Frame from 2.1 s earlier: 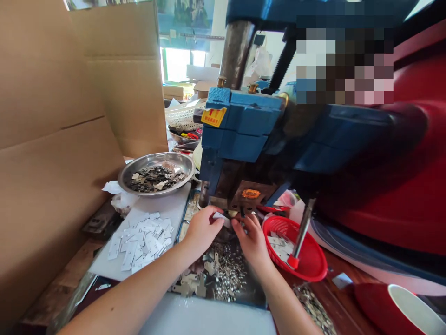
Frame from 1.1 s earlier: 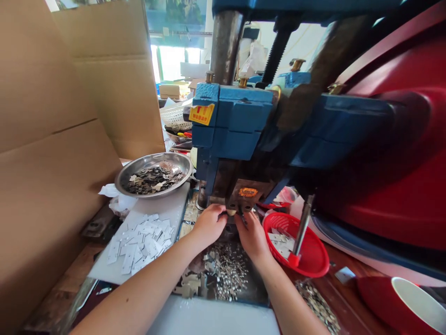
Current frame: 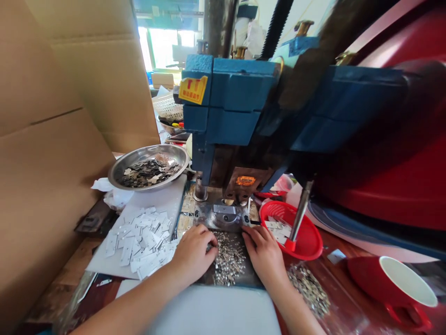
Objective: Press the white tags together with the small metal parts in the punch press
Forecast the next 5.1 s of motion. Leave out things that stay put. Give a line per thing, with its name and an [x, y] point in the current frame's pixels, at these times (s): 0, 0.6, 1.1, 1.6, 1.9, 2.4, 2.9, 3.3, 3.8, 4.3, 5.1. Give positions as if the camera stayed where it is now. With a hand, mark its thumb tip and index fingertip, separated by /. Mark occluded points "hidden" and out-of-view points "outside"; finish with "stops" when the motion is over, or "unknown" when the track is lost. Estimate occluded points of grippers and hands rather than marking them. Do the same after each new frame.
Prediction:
small flat metal part: hidden hidden hidden [208, 227] [209, 216] [228, 209] [226, 205] [224, 205] [222, 209] hidden hidden
left hand: [216, 247]/[217, 245] [217, 245]/[217, 247] [212, 240]/[214, 242] [206, 231]/[209, 224] [207, 224]/[208, 215] [222, 207]/[224, 204] [221, 202]/[223, 204] [219, 205]/[222, 202] [196, 213]/[200, 213] [185, 249]/[190, 248] [201, 276]/[211, 262]
right hand: [246, 232]/[242, 226] [247, 233]/[243, 231] [234, 207]/[232, 208] [229, 215]/[223, 210] [227, 215]/[223, 210] [236, 215]/[233, 209] [239, 215]/[226, 207] [236, 217]/[224, 208] [293, 241]/[273, 225] [233, 209]/[234, 207] [226, 256]/[216, 253]

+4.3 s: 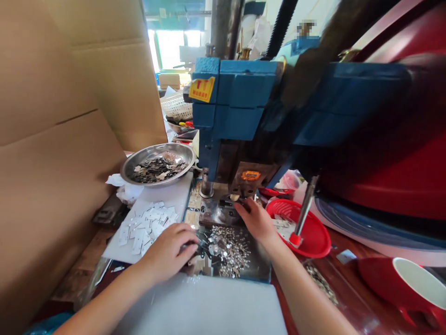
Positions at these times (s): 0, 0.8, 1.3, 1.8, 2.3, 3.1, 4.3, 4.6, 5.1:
white tag: hidden hidden hidden hidden hidden [193, 226] [227, 201] [228, 200] [229, 206]
left hand: [191, 241]/[196, 241] [206, 268]/[216, 256] [208, 276]/[216, 254] [197, 259]/[202, 240] [158, 253]/[159, 251] [188, 235]/[194, 212] [213, 211]/[226, 206] [215, 211]/[227, 208] [172, 236]/[176, 236]
right hand: [238, 206]/[239, 204] [230, 250]/[221, 247] [238, 253]/[227, 244] [230, 260]/[225, 254] [230, 255]/[225, 253] [231, 209]/[228, 205] [234, 202]/[233, 199] [233, 202]/[231, 198] [221, 239]/[215, 238]

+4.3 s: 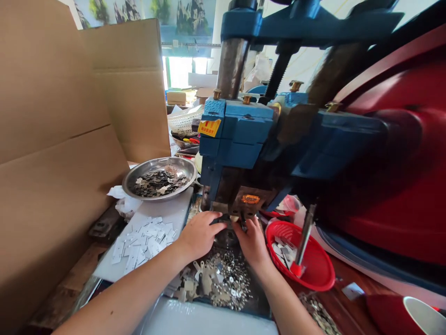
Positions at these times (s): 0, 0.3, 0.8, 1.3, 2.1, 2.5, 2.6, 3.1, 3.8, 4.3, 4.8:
small flat metal part: hidden hidden hidden hidden hidden hidden hidden hidden hidden [213, 251] [223, 223]
left hand: [212, 229]/[226, 225] [215, 230]/[227, 227] [169, 255]/[173, 255] [172, 283]/[174, 281] [169, 275]/[178, 271] [173, 276]/[181, 272] [173, 276]/[181, 272] [172, 276]/[181, 271] [222, 261]/[228, 264] [212, 253]/[218, 248] [216, 223]/[219, 222]
right hand: [234, 221]/[232, 218] [233, 222]/[231, 217] [219, 262]/[213, 260] [196, 283]/[188, 275] [193, 289]/[187, 284] [197, 291]/[195, 294] [198, 292]/[197, 297] [197, 289]/[198, 296] [252, 251]/[248, 243] [252, 244]/[248, 243] [229, 232]/[227, 225]

